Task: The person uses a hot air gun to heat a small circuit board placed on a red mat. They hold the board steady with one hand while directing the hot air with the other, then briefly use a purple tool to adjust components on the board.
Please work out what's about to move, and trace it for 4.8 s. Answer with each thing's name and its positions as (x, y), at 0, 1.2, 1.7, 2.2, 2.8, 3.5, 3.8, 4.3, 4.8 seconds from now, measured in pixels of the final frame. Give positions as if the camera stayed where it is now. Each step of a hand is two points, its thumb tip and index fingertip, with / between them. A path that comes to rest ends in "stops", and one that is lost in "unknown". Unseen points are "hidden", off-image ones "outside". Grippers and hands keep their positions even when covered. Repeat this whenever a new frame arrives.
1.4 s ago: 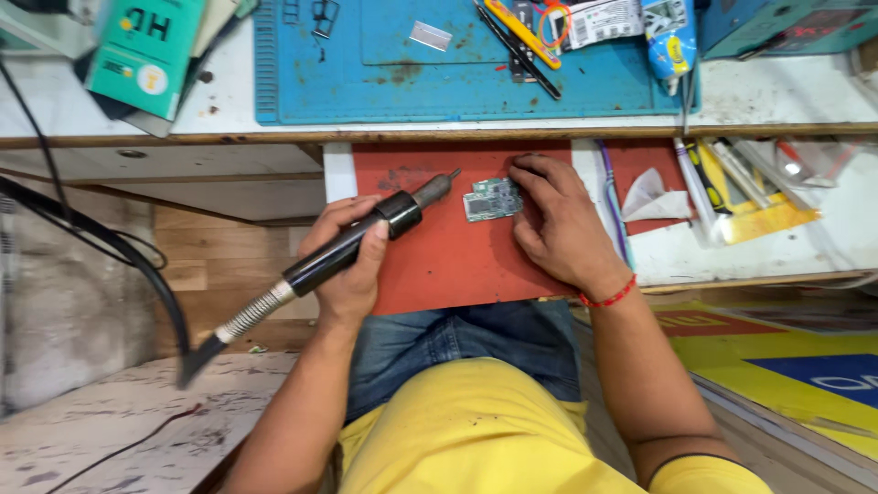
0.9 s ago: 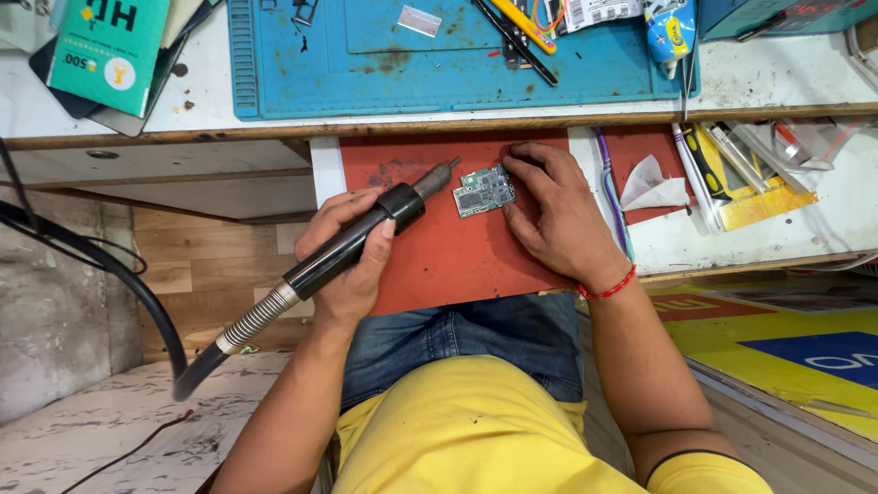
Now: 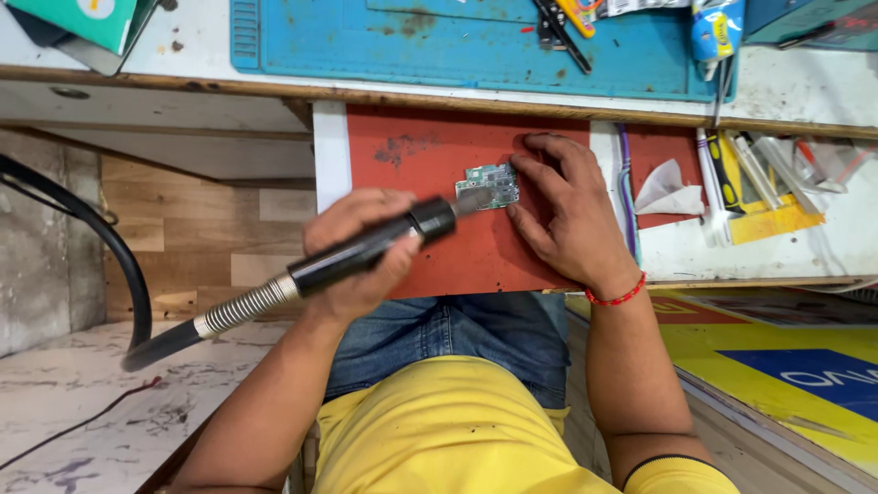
black hot air gun: (353, 254) (369, 260) (357, 251) (350, 253) (348, 245) (334, 236) (353, 248) (355, 251) (343, 241)
small green circuit board: (488, 188) (489, 180) (486, 182) (483, 176) (478, 173) (478, 171) (480, 170) (479, 173) (472, 176)
right hand: (512, 208)/(515, 158) (514, 202)/(515, 148) (512, 201)/(506, 144) (515, 194)/(488, 140) (512, 195)/(494, 140) (510, 189)/(494, 141) (513, 189)/(498, 140) (514, 190)/(498, 143) (507, 194)/(496, 143)

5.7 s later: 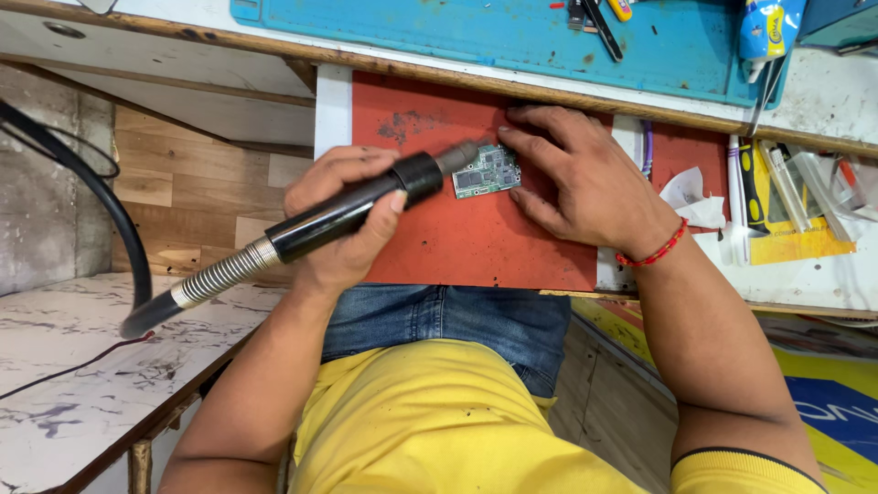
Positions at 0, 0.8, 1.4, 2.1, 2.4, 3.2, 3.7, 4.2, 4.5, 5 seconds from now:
black hot air gun: (338, 217) (352, 235) (340, 218) (338, 223) (339, 220) (339, 234) (340, 216) (349, 228) (353, 227) (337, 221)
small green circuit board: (487, 170) (489, 165) (492, 169) (495, 165) (494, 165) (505, 162) (505, 163) (504, 164) (496, 175) (502, 158)
left hand: (409, 211)/(397, 180) (416, 221)/(402, 188) (409, 206)/(396, 172) (405, 206)/(391, 178) (408, 211)/(399, 181) (402, 212)/(390, 184) (405, 193)/(391, 159) (418, 217)/(409, 181) (420, 209)/(409, 177) (404, 202)/(387, 173)
right hand: (519, 194)/(505, 133) (519, 191)/(509, 135) (522, 192)/(511, 134) (521, 190)/(513, 133) (523, 189)/(516, 133) (534, 188)/(531, 134) unknown

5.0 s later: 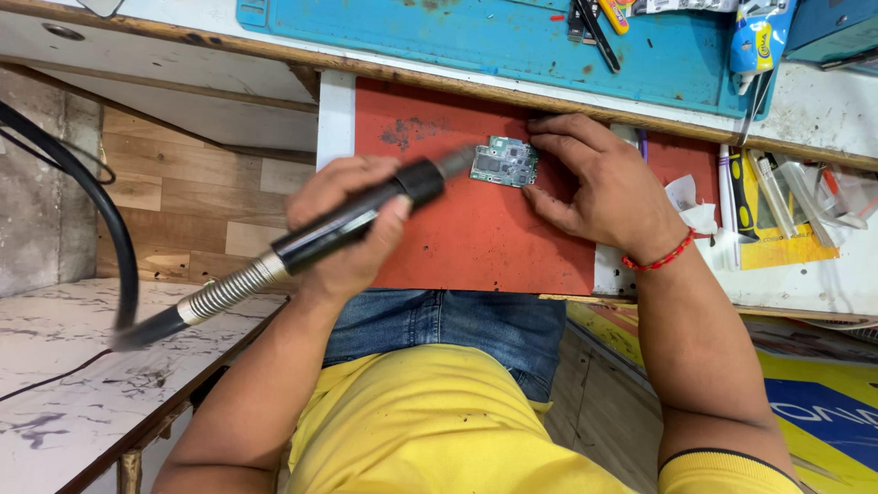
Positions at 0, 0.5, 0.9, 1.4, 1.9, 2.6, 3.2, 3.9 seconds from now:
black hot air gun: (342, 224) (355, 225) (361, 237) (356, 234) (343, 228) (352, 238) (343, 224) (326, 217)
small green circuit board: (505, 162) (502, 171) (497, 172) (498, 172) (488, 173) (495, 172) stops
left hand: (408, 205)/(391, 176) (422, 217)/(411, 183) (423, 222)/(410, 180) (419, 218)/(407, 181) (409, 216)/(395, 180) (420, 232)/(408, 197) (408, 207)/(392, 177) (393, 192)/(375, 170)

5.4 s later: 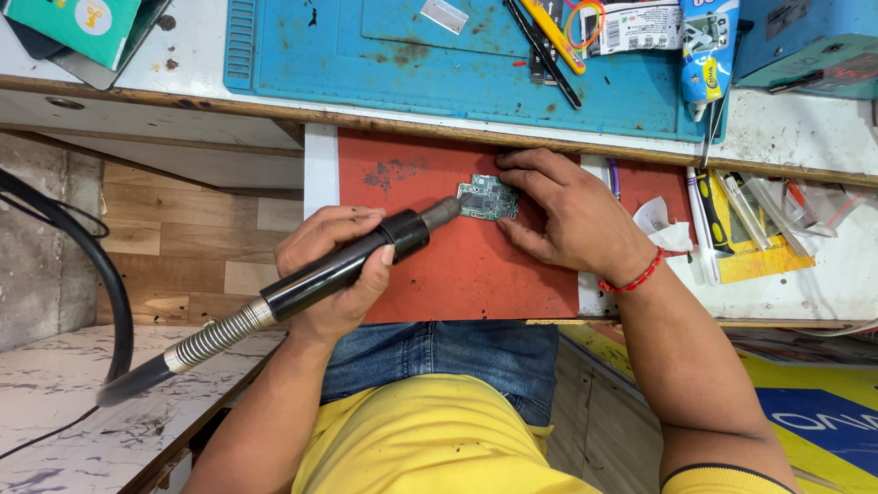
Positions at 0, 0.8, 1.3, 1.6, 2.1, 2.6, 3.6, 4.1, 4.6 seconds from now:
left hand: (392, 246)/(378, 222) (390, 240)/(374, 212) (383, 233)/(368, 205) (399, 256)/(388, 227) (396, 260)/(386, 230) (393, 263)/(385, 238) (395, 248)/(383, 222) (404, 263)/(392, 224) (395, 256)/(387, 227)

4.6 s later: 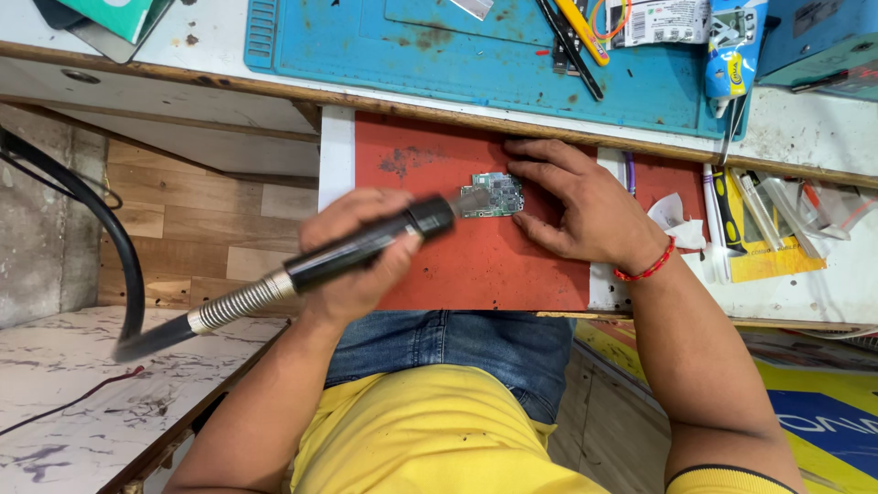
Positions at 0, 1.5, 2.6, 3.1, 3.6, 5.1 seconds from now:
left hand: (415, 240)/(407, 211) (418, 238)/(404, 207) (427, 254)/(416, 216) (407, 230)/(398, 204) (392, 222)/(380, 193) (423, 241)/(409, 210)

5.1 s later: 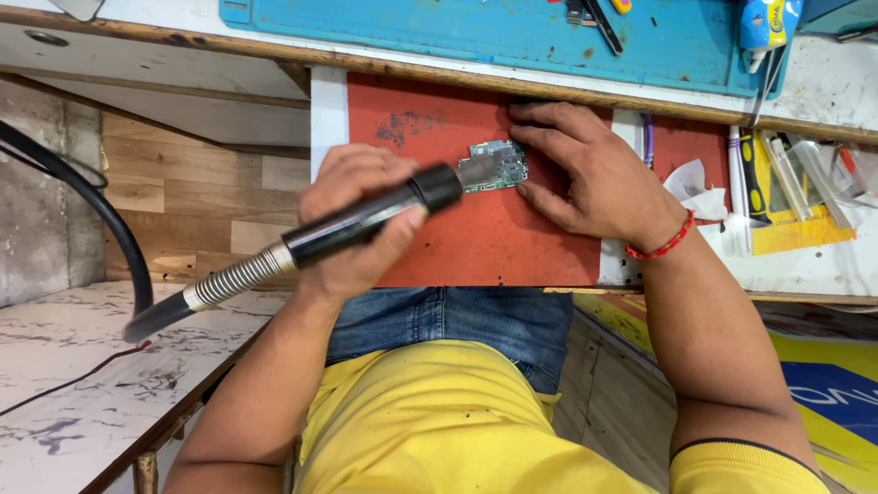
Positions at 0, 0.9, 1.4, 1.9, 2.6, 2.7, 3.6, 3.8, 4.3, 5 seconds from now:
black hot air gun: (354, 224) (328, 238) (322, 220) (333, 226) (351, 231) (350, 231) (346, 225) (344, 230) (334, 222) (343, 231)
small green circuit board: (494, 166) (518, 164) stops
left hand: (423, 214)/(408, 180) (393, 231)/(384, 197) (393, 214)/(383, 181) (403, 220)/(391, 185) (422, 229)/(411, 192) (420, 228)/(409, 191) (414, 219)/(401, 182) (417, 226)/(406, 188) (401, 216)/(386, 181) (416, 224)/(404, 193)
right hand: (528, 188)/(514, 129) (540, 190)/(529, 132) (545, 186)/(541, 128) (547, 187)/(540, 128) (546, 185)/(539, 128) (545, 185)/(538, 128) (545, 186)/(538, 127) (546, 185)/(539, 128) (543, 187)/(535, 128) (536, 189)/(535, 132)

